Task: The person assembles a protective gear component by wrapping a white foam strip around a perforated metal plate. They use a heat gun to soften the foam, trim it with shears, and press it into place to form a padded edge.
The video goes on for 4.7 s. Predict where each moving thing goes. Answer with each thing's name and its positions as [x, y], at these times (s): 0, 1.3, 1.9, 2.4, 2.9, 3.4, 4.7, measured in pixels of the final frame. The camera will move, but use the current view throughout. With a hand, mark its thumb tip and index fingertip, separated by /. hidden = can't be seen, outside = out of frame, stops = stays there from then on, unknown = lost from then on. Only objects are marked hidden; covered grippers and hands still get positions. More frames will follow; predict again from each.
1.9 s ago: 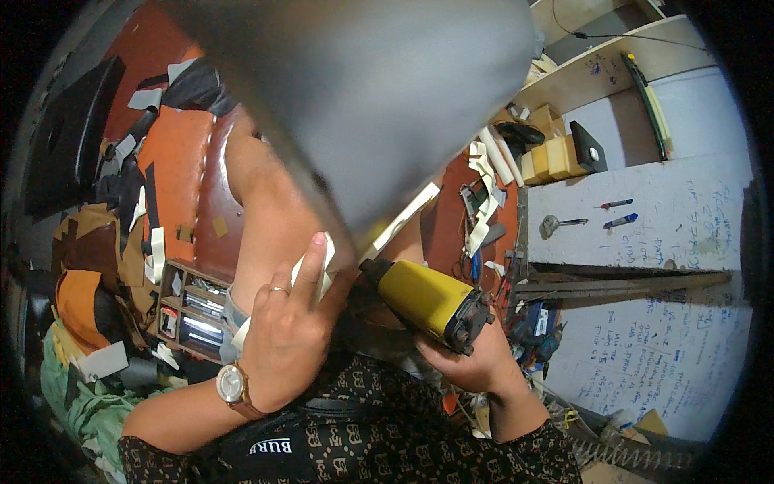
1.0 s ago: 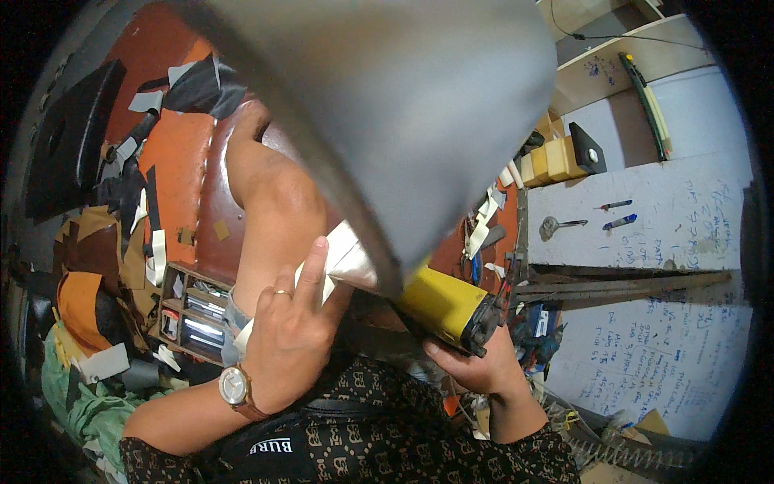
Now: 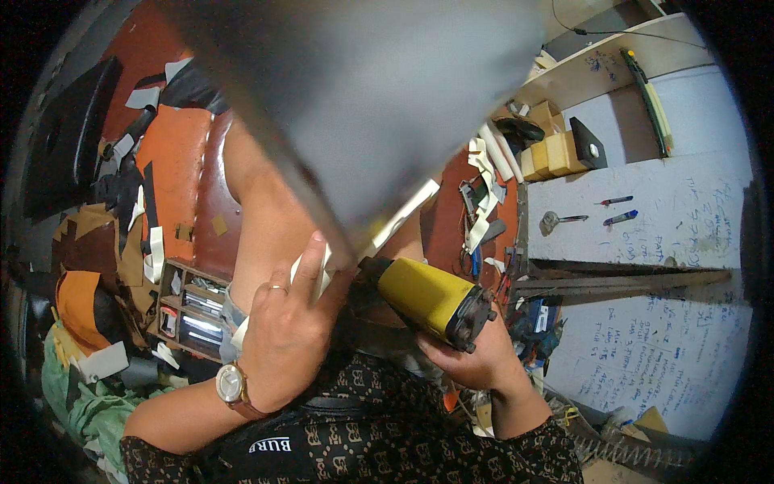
white padded piece with curved metal bracket: [357, 169] [327, 167] [353, 160] [334, 219] [313, 285] [313, 259] [321, 264]
right hand: [416, 344]/[421, 316] [294, 244]/[377, 139] [325, 245]/[344, 141] [321, 311]/[334, 184] [352, 336]/[337, 192] [369, 246]/[368, 248] [355, 239]/[362, 245]

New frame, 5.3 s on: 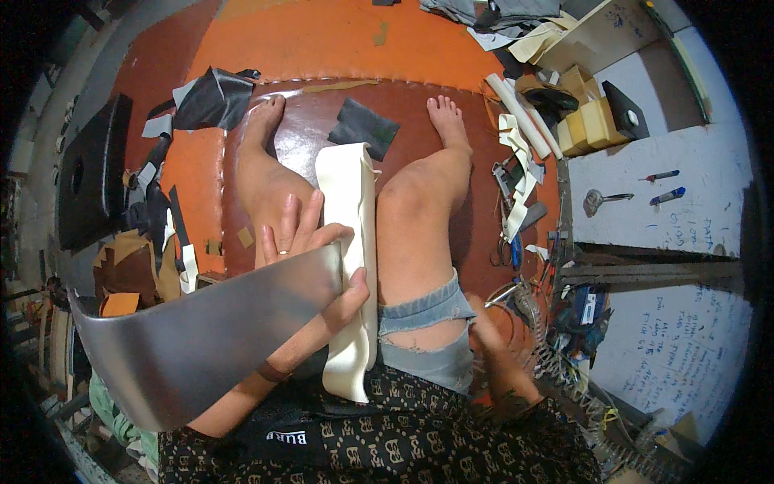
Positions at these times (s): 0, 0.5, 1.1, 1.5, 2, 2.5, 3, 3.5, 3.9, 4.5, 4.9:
yellow pneumatic staple gun: hidden hidden [464, 296] [434, 295] [432, 288] [428, 287] [449, 264] [439, 245] [430, 235] stops
left hand: [352, 276]/[340, 237] [352, 283]/[341, 237] [355, 290]/[343, 238] [356, 295]/[348, 241] [360, 294]/[348, 240] [358, 293]/[350, 245] [355, 293]/[347, 233] [354, 291]/[353, 236] [357, 292]/[353, 230] stops
right hand: [443, 296]/[450, 299] [436, 286]/[440, 289] [473, 318]/[451, 267] [458, 316]/[426, 267] [472, 299]/[426, 265] [467, 300]/[430, 266] [475, 288]/[442, 244] [466, 265]/[436, 233] [460, 257]/[434, 232] [458, 252]/[437, 230] [464, 260]/[439, 236]

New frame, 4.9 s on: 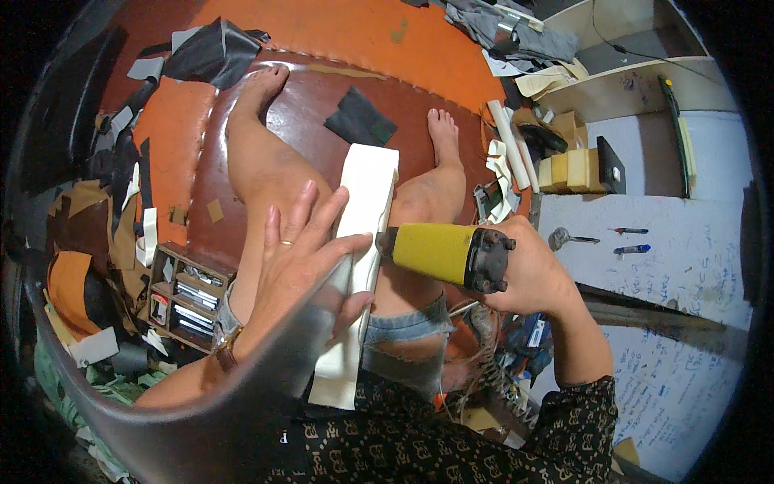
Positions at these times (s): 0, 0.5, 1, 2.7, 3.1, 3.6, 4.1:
yellow pneumatic staple gun: [445, 254] [438, 247] [456, 266] [446, 281] [442, 278] [436, 276] [443, 296]
right hand: [473, 284]/[454, 256] [472, 276]/[452, 247] [474, 297]/[456, 267] [467, 305]/[446, 276] [467, 300]/[443, 272] [462, 302]/[451, 264] [467, 314]/[446, 284]

